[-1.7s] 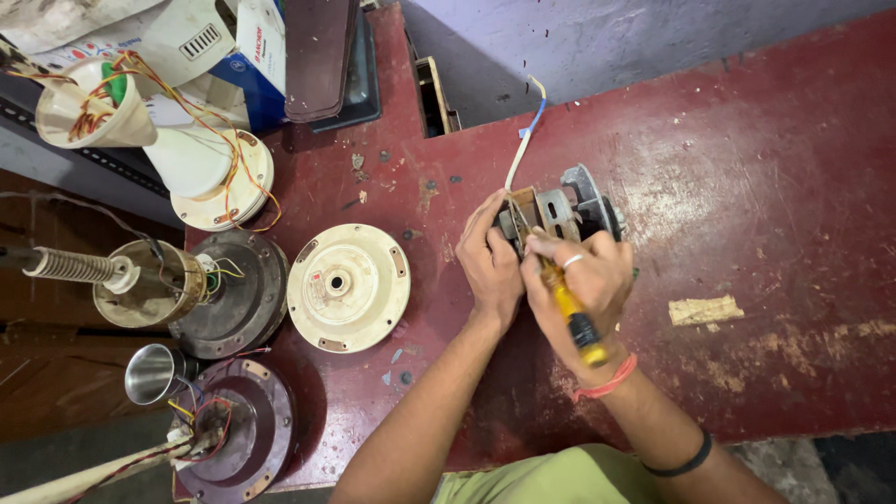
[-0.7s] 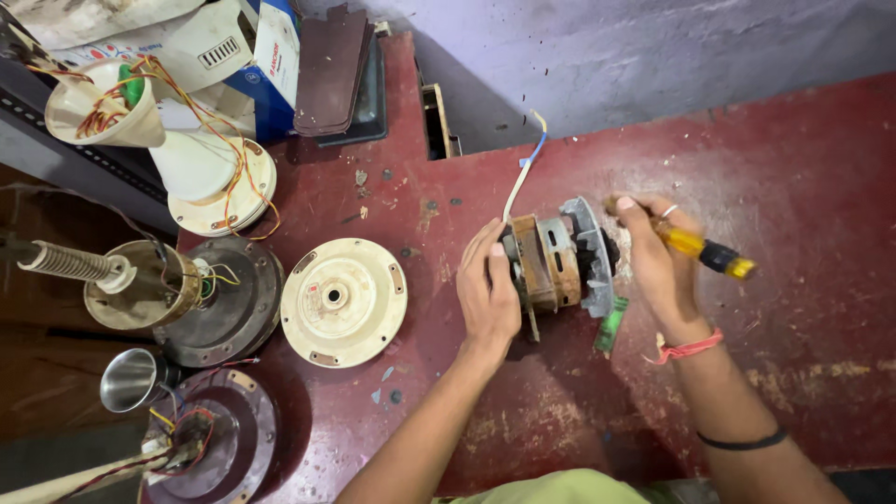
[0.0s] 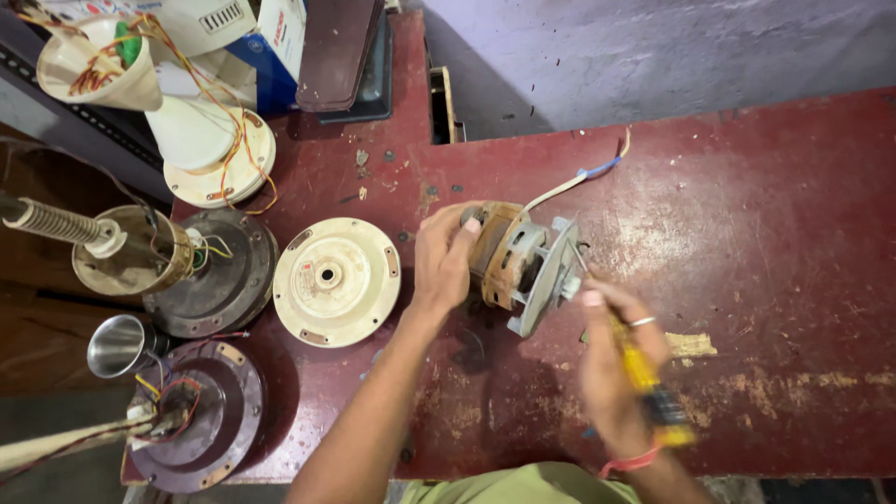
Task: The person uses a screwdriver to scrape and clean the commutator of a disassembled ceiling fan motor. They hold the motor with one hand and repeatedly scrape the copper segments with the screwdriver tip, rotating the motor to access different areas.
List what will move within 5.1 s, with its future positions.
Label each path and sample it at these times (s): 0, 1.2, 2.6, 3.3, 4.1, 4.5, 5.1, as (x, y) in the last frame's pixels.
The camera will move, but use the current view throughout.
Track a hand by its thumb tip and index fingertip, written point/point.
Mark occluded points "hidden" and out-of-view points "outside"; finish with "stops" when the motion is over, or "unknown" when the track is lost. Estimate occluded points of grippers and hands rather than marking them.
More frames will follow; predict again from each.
yellow-handled screwdriver with black tape: (633, 358) (638, 217) (639, 212) (653, 226) (638, 206) (633, 181) (639, 179)
right hand: (589, 293)/(589, 281) (579, 229)/(574, 222) (573, 213)/(576, 208) (590, 231)/(583, 225) (572, 213)/(570, 206) (571, 202)/(567, 195) (571, 212)/(571, 200)

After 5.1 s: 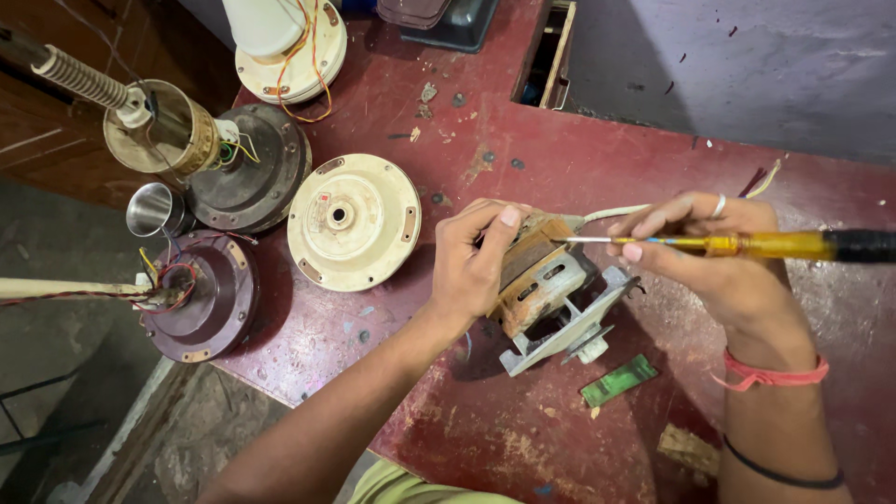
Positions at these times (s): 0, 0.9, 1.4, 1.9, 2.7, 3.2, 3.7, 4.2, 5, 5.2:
rusty metal motor with grey impeller: (554, 287) (514, 301) (514, 303) (513, 303) (515, 302) (513, 301) (514, 305) stops
yellow-handled screwdriver with black tape: (749, 245) (686, 157) (685, 146) (689, 145) (675, 136) (690, 139) (695, 148) (674, 142) (688, 146) (682, 145)
left hand: (512, 211)/(528, 211) (496, 224)/(506, 223) stops
right hand: (632, 251)/(640, 237) (588, 205)/(621, 187) (598, 199)/(624, 181) (598, 196)/(622, 181) (589, 194)/(614, 180) (591, 194)/(617, 183) (591, 192)/(623, 182) (586, 196)/(617, 182) stops

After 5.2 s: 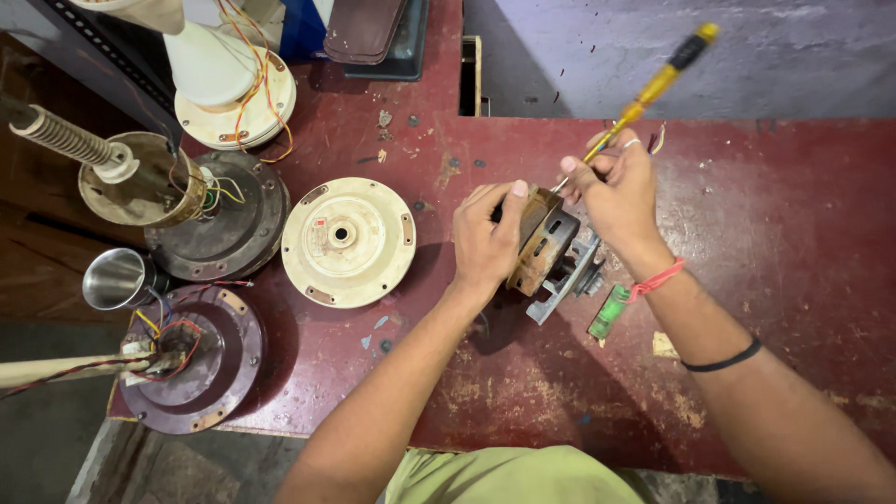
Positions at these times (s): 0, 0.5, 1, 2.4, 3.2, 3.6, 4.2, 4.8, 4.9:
yellow-handled screwdriver with black tape: (634, 111) (639, 116) (721, 159) (686, 131) (618, 127) (590, 130) (593, 128) (706, 301) (730, 325)
left hand: (520, 187)/(521, 188) (520, 189)/(518, 189) (525, 185)/(523, 186) (515, 197)/(523, 193) (545, 264)/(504, 205) (538, 260)/(504, 205) (537, 259)/(503, 205) (533, 267)/(509, 204) (506, 246)/(511, 195)
right hand: (567, 162)/(589, 149) (568, 161)/(591, 147) (649, 156)/(664, 162) (608, 156)/(617, 154) (564, 165)/(564, 168) (549, 173)/(552, 180) (549, 173)/(554, 179) (622, 252)/(620, 248) (664, 260)/(654, 246)

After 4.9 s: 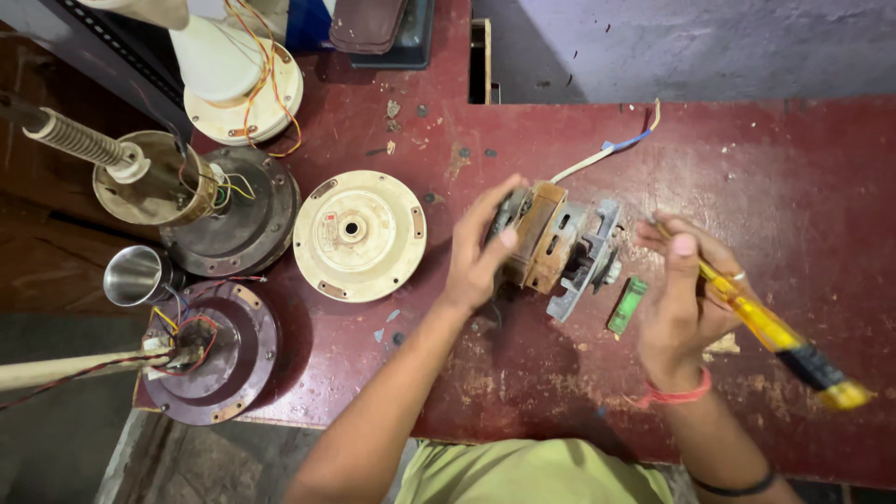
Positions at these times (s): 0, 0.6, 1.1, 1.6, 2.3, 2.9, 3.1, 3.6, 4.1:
rusty metal motor with grey impeller: (556, 245) (552, 239) (571, 242) (572, 238) (577, 237) stops
yellow-handled screwdriver with black tape: (749, 311) (658, 224) (608, 376) (573, 367) (579, 348) (586, 374) (581, 352) (587, 380) (574, 354)
left hand: (512, 234)/(517, 181) (497, 200)/(519, 189) (521, 204)/(532, 194) (523, 215)/(530, 199) (525, 217)/(531, 198) (523, 214)/(531, 188) stops
right hand: (678, 244)/(668, 230) (623, 172)/(623, 166) (573, 319)/(577, 305) (556, 340)/(548, 311) (555, 314)/(551, 300) (557, 305)/(556, 293) (561, 306)/(558, 290) (559, 307)/(556, 294) (558, 314)/(555, 301)

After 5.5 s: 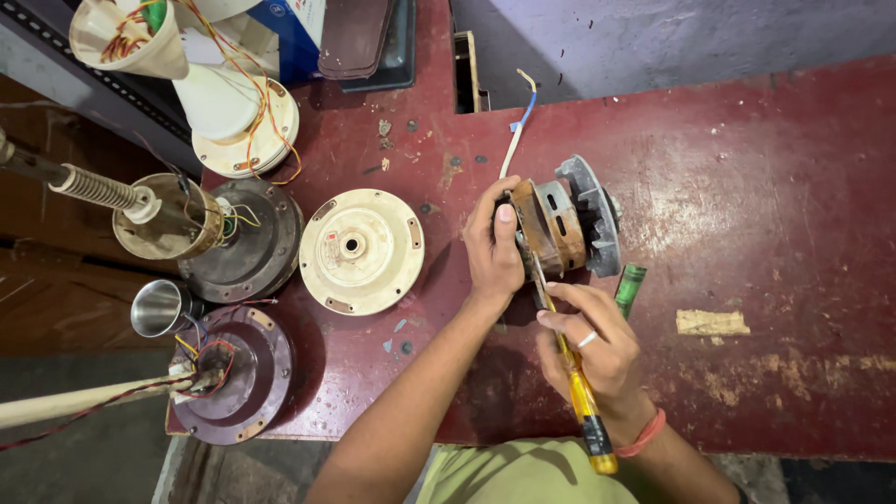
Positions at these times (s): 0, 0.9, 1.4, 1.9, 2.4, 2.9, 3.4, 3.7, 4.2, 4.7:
rusty metal motor with grey impeller: (563, 224) (556, 222) (556, 228) (554, 225) (551, 222) (551, 221) (551, 217) (555, 217) (548, 240) (543, 236)
yellow-handled screwdriver with black tape: (575, 375) (570, 319) (579, 346) (573, 332) (575, 325) (573, 312) (564, 299) (572, 304) (573, 336) (608, 313)
left hand: (505, 206)/(512, 180) (502, 210)/(508, 187) (503, 211)/(508, 189) (503, 212)/(508, 187) (506, 210)/(509, 186) (507, 208)/(509, 184) (506, 209)/(510, 185) (513, 204)/(512, 186) (495, 206)/(506, 208) (493, 179)/(486, 202)
right hand: (548, 323)/(549, 312) (541, 285)/(540, 270) (545, 288)/(545, 282) (550, 283)/(548, 278) (545, 278)/(545, 269) (541, 260)/(545, 254) (535, 253)/(538, 249) (548, 267)/(553, 261) (541, 278)/(544, 274) (572, 275)/(565, 266)

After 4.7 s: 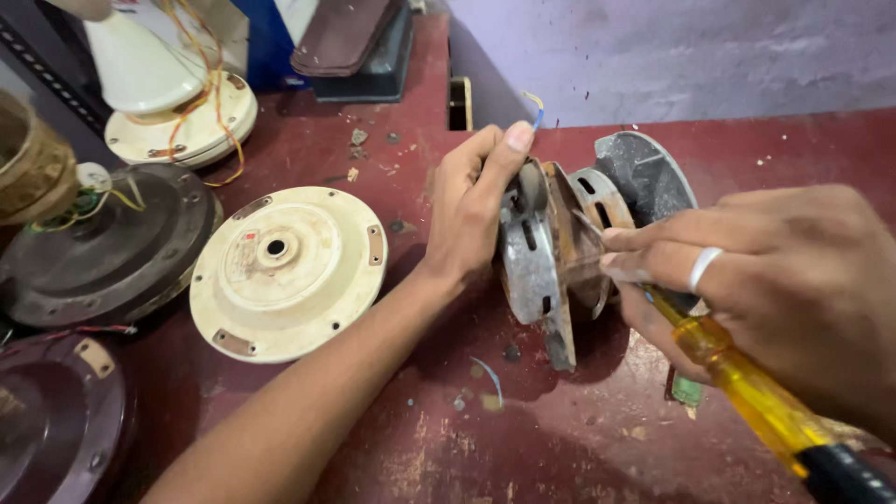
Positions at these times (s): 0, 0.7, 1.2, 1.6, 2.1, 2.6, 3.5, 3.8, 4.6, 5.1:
rusty metal motor with grey impeller: (585, 238) (580, 237) (595, 223) (598, 220) (600, 219) stops
yellow-handled screwdriver with black tape: (721, 357) (781, 285) outside outside outside outside outside outside outside outside
left hand: (520, 132)/(500, 187) (518, 109)/(560, 144) (519, 94)/(561, 130) (521, 93)/(557, 123) (511, 96)/(556, 123) (514, 116)/(560, 122) (509, 118)/(559, 127) (508, 112)/(552, 129) (509, 105)/(547, 122) (510, 104)/(544, 127)
right hand: (644, 290)/(632, 273) (639, 230)/(646, 210) (604, 73)/(608, 67) (564, 38)/(570, 66) (547, 38)/(556, 67) stops

